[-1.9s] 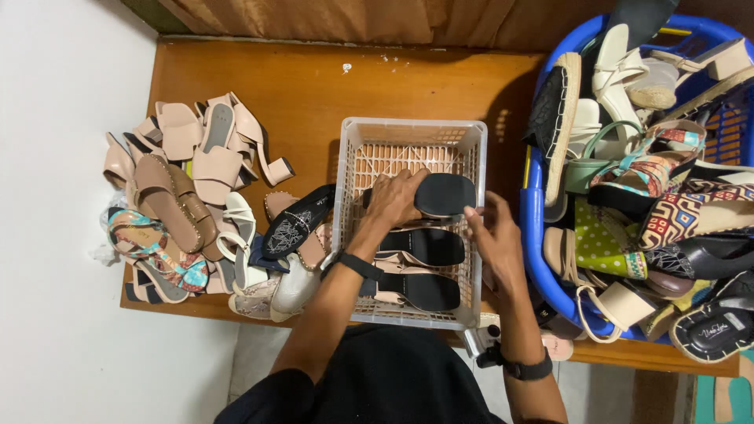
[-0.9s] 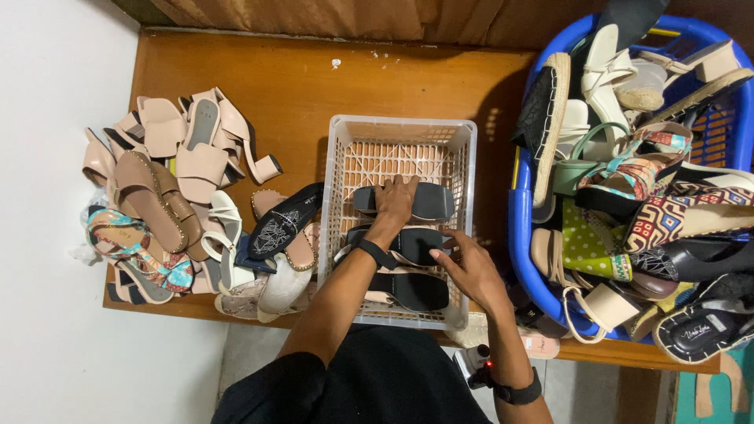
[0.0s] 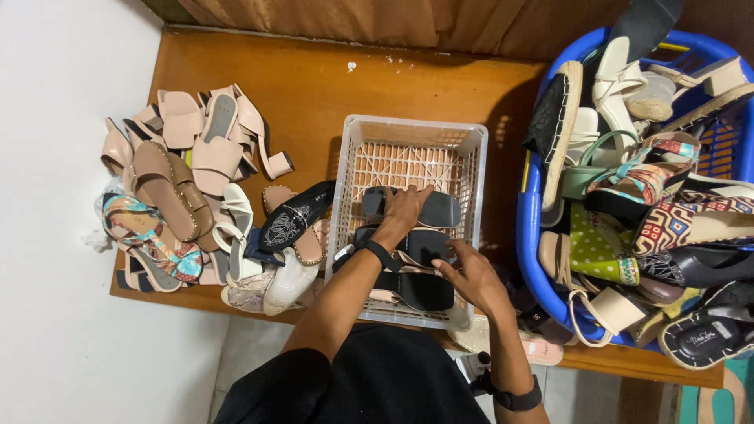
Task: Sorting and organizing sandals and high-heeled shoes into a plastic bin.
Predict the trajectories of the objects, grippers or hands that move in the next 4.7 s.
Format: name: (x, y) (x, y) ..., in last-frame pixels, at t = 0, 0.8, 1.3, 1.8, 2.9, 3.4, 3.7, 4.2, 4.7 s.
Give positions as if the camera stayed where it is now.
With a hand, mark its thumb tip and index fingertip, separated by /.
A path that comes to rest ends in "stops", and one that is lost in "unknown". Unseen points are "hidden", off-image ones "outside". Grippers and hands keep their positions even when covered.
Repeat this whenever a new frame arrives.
beige mule with grey insole: (217, 144) (217, 144) (217, 144) (217, 144) (217, 144) (219, 144) (192, 136) (146, 211) (271, 242)
left hand: (414, 210)/(430, 187) (403, 214)/(417, 191) (363, 213)/(365, 190) (327, 249)/(328, 231) (167, 237)/(150, 221) (166, 236)/(156, 219) (176, 235)/(165, 218) (141, 255)/(111, 205) (241, 224)/(250, 215)
right hand: (434, 261)/(448, 243) (434, 265)/(450, 247) (448, 268)/(457, 247) (470, 271)/(466, 252) (191, 178)/(196, 153) (228, 152)/(231, 148) (201, 129)/(207, 135) (191, 186)/(194, 196) (315, 242)/(325, 223)

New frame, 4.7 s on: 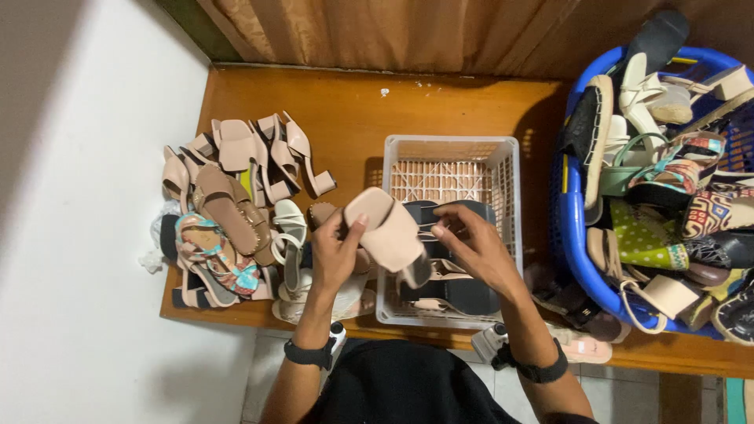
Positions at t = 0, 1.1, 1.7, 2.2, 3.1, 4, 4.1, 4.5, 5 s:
beige mule with grey insole: (389, 233) (536, 191) (474, 173) (458, 176) (465, 184) stops
left hand: (361, 217)/(363, 210) (492, 218)/(498, 166) (456, 176)/(465, 162) (447, 173)/(454, 162) (469, 182)/(488, 164) (413, 201)/(403, 182) (373, 224)/(363, 207) (292, 256)/(283, 242) (294, 233)/(287, 219)
right hand: (435, 231)/(436, 215) (525, 226)/(574, 154) (507, 262)/(526, 225) (512, 274)/(519, 239) (517, 263)/(523, 236) (458, 280)/(461, 248) (439, 281)/(443, 250) (350, 259)/(347, 228) (301, 199)/(311, 171)

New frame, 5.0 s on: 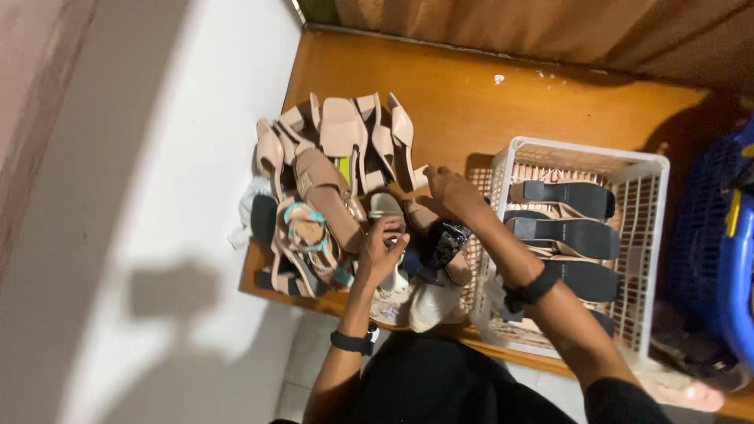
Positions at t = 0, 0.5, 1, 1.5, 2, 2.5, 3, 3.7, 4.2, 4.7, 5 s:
beige block-heeled mule: (404, 141) (400, 139) (410, 138) (461, 237) (551, 252) (610, 255) (623, 234) (565, 184) (558, 189) (560, 192) (563, 193)
left hand: (406, 236)/(397, 219) (405, 236)/(396, 218) (399, 236)/(391, 219) (438, 252)/(447, 224) (546, 271)/(538, 251) (617, 259)/(599, 232) (639, 248)/(614, 230) (575, 186)/(601, 164) (565, 197)/(580, 173) (558, 204)/(580, 176) (561, 207)/(580, 181)
right hand: (418, 200)/(428, 169) (401, 182)/(416, 169) (415, 135)/(417, 148) (487, 222)/(473, 232) (614, 287)/(597, 255) (626, 304)/(634, 264) (648, 306)/(663, 257) (666, 311)/(667, 275) (657, 305)/(659, 277) (653, 300)/(660, 276) (652, 300)/(658, 277)

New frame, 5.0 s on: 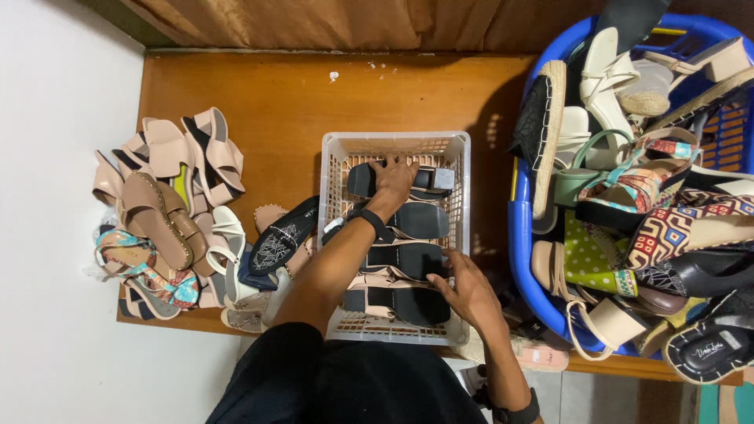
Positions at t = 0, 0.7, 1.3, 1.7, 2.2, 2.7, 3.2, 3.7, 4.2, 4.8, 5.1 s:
beige low-heeled mule with black sole: (412, 220) (412, 220) (412, 220) (412, 220) (412, 217) (412, 212) (409, 209) (404, 193) stops
beige block-heeled mule: (397, 179) (402, 181) (401, 174) (403, 172) (406, 154) stops
left hand: (399, 192)/(415, 164) (403, 199)/(417, 159) (408, 181)/(411, 153) (409, 180)/(416, 149) (412, 207)/(419, 190) (405, 219)/(425, 187) (403, 213)/(424, 184) (406, 249)/(413, 220) (414, 255)/(422, 233) (413, 255)/(423, 228) (332, 254)/(327, 242)
right hand: (429, 277)/(447, 253) (429, 280)/(449, 257) (431, 277)/(450, 256) (432, 279)/(451, 261) (433, 282)/(450, 261) (431, 291)/(447, 270) (435, 295)/(452, 275) (435, 296)/(455, 281) (434, 301)/(453, 281) (449, 293)/(468, 269) (459, 295)/(477, 276)

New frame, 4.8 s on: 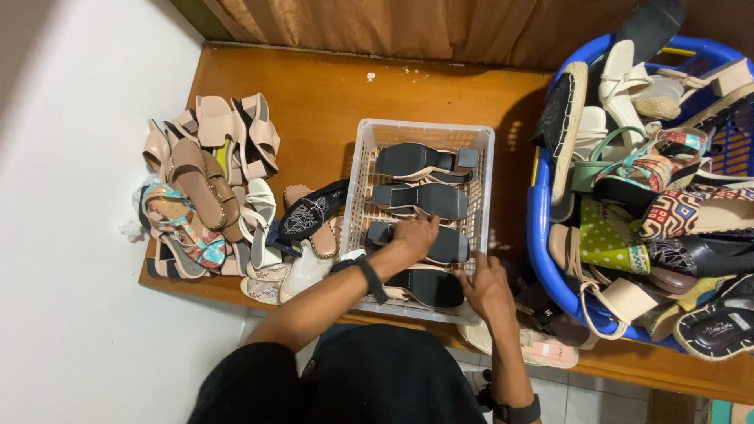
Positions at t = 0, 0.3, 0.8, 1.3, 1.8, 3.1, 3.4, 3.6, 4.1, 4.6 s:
pair of brown studded flat sandals: (204, 186) (204, 186) (204, 186) (204, 186) (204, 186) hidden hidden hidden hidden (257, 142)
turquoise and orange patterned sandal: (184, 225) (184, 225) (184, 225) (184, 225) (184, 225) hidden hidden hidden hidden (219, 225)
white plastic bin: (417, 220) (417, 220) (413, 219) (409, 198) (394, 194) stops
left hand: (422, 241)/(432, 216) (347, 230)/(344, 220) (342, 250)/(328, 229) (331, 232)/(328, 225) (245, 258)/(238, 242) (107, 226)/(99, 221) (127, 233)/(121, 228) (146, 251)/(142, 246) (162, 228)/(162, 222) (194, 213)/(197, 206)
right hand: (457, 272)/(475, 251) (465, 278)/(483, 261) (470, 285)/(483, 264) (457, 262)/(479, 250) (303, 260)/(313, 232) (189, 213)/(203, 194) (196, 207)/(202, 197) (210, 199)/(212, 193) (212, 199)/(216, 188) (249, 148)/(252, 149)

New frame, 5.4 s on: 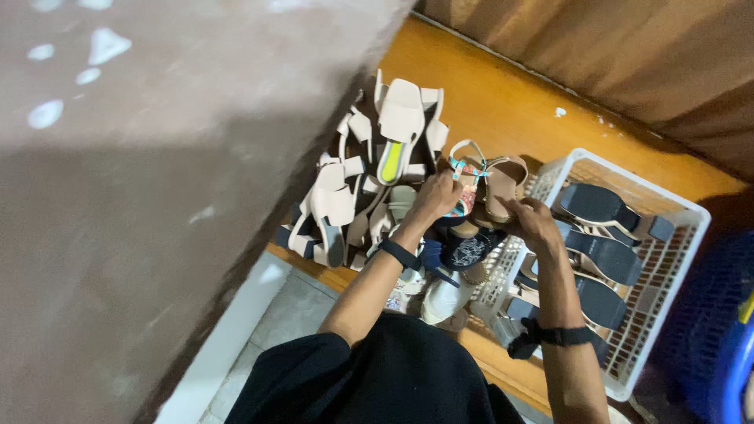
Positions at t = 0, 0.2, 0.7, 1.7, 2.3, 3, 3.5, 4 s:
pair of brown studded flat sandals: (503, 192) (499, 188) (486, 184) stops
turquoise and orange patterned sandal: (463, 186) (460, 178) (447, 175) stops
beige wide-strap heeled mule: (332, 207) (332, 207) (335, 195) (569, 308) (602, 323) (598, 321) (599, 327) (608, 330)
left hand: (459, 181)/(451, 177) (455, 189)/(447, 176) (341, 224)/(308, 202) (511, 299)/(525, 271) (556, 344)/(582, 294) (535, 303)/(517, 278) (540, 317)/(542, 296) (549, 323)/(568, 290)
right hand: (511, 197)/(510, 200) (507, 206)/(516, 202) (473, 260)/(485, 241) (561, 322)/(568, 298) (616, 373)/(624, 330) (625, 352)/(646, 327) (619, 357)/(633, 322) (620, 355)/(635, 324)

